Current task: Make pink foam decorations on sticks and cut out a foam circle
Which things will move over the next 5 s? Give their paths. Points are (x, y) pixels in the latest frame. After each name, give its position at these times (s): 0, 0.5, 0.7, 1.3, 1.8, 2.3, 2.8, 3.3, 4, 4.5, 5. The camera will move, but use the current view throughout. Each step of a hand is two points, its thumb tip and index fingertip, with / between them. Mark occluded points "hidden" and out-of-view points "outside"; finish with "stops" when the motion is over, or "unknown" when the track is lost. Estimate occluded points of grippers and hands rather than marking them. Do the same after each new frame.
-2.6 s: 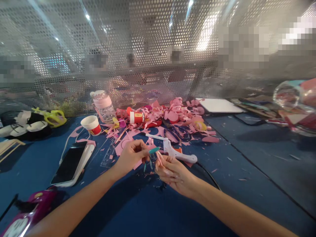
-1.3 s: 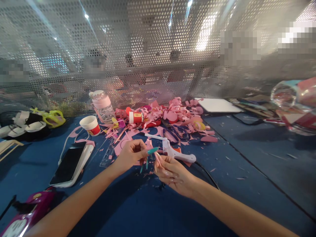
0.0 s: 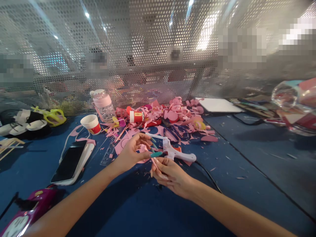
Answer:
pink stick with foam strip decoration: (154, 162) (152, 157) (152, 159) (153, 159) (153, 161) (151, 161) (151, 155) (154, 144) (154, 144) (155, 147) (152, 150)
left hand: (155, 153)/(150, 140) (154, 167)/(153, 135) (154, 152)/(152, 138) (151, 165)/(154, 138) (152, 162)/(153, 143) (151, 165)/(153, 152) (149, 154)/(146, 146) (149, 147)/(149, 138) (150, 146)/(152, 141) (152, 149)/(155, 140) (158, 167)/(154, 132)
right hand: (153, 158)/(154, 171) (154, 158)/(155, 170) (153, 157)/(153, 171) (154, 161)/(156, 171) (153, 163)/(158, 175) (150, 165)/(158, 179) (153, 158)/(150, 170) (156, 153)/(156, 163) (155, 156)/(154, 166) (153, 157)/(153, 166) (152, 162)/(152, 164)

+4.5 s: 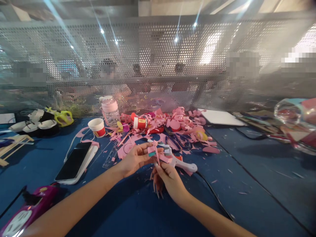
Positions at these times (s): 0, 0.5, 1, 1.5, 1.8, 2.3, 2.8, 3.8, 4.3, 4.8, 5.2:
pink stick with foam strip decoration: (157, 153) (154, 156) (151, 156) (156, 148) (155, 149) (157, 157) (161, 145) (153, 149) stops
left hand: (154, 155)/(157, 146) (159, 172)/(157, 138) (162, 169)/(145, 135) (148, 153)/(138, 133) (153, 161)/(148, 136) (165, 174)/(168, 161) (151, 148)/(147, 139) (157, 154)/(152, 156) (154, 154)/(150, 152) (155, 155)/(154, 153) (158, 158)/(154, 154)
right hand: (155, 163)/(153, 172) (153, 168)/(152, 171) (159, 171)/(152, 169) (164, 163)/(157, 151) (166, 167)/(155, 154) (164, 162)/(162, 159) (165, 156)/(165, 161) (156, 164)/(157, 168) (154, 166)/(157, 170) stops

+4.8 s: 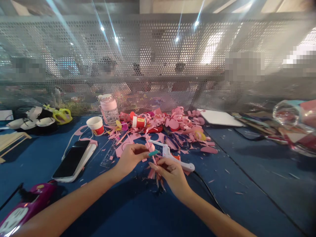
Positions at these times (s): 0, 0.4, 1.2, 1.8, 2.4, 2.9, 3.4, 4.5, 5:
left hand: (153, 154)/(151, 152) (155, 158)/(152, 153) (153, 157)/(146, 147) (154, 157)/(147, 147) (154, 156)/(151, 142) (154, 157)/(149, 145) (153, 156)/(146, 147) (153, 157)/(147, 145) (153, 158)/(154, 144)

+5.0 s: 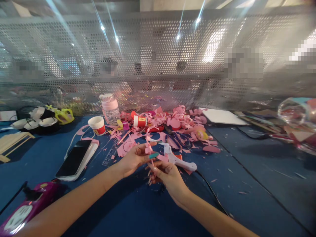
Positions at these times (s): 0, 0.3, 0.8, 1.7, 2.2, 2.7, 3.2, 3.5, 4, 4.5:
left hand: (155, 157)/(155, 144) (154, 155)/(153, 148) (154, 154)/(155, 148) (156, 156)/(151, 147) (155, 155)/(152, 147) (152, 156)/(150, 150) (151, 156)/(147, 147) (150, 156)/(146, 147) (151, 156)/(149, 151) (151, 156)/(148, 152)

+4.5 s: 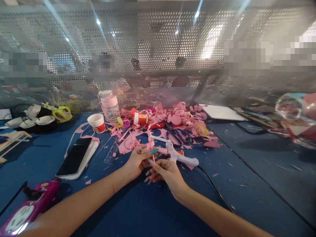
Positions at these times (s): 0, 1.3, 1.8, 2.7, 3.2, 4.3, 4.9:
white hot glue gun: (177, 155) (177, 155) (174, 154) (183, 155) (166, 161) stops
left hand: (154, 152)/(150, 149) (155, 152)/(151, 154) (150, 146)/(146, 146) (150, 147)/(145, 144) (152, 148)/(147, 140) stops
right hand: (150, 161)/(152, 168) (151, 161)/(152, 169) (168, 164)/(168, 152) (177, 159)/(174, 160) (166, 166)/(169, 171) stops

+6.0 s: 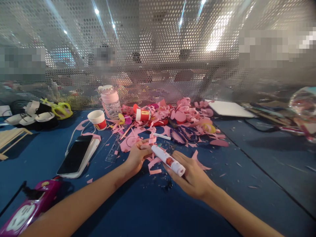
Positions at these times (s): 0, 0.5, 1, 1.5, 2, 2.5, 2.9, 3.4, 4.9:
white hot glue gun: (168, 161) (169, 160) (189, 149) (182, 149) (181, 160) (174, 160) (172, 162) (171, 162) (189, 146)
right hand: (171, 167)/(175, 173) (171, 166)/(175, 171) (190, 156)/(190, 155) (189, 156)/(188, 150) (178, 168)/(179, 171) (172, 165)/(177, 171) (172, 168)/(177, 174) (170, 168)/(176, 173) (191, 153)/(195, 148)

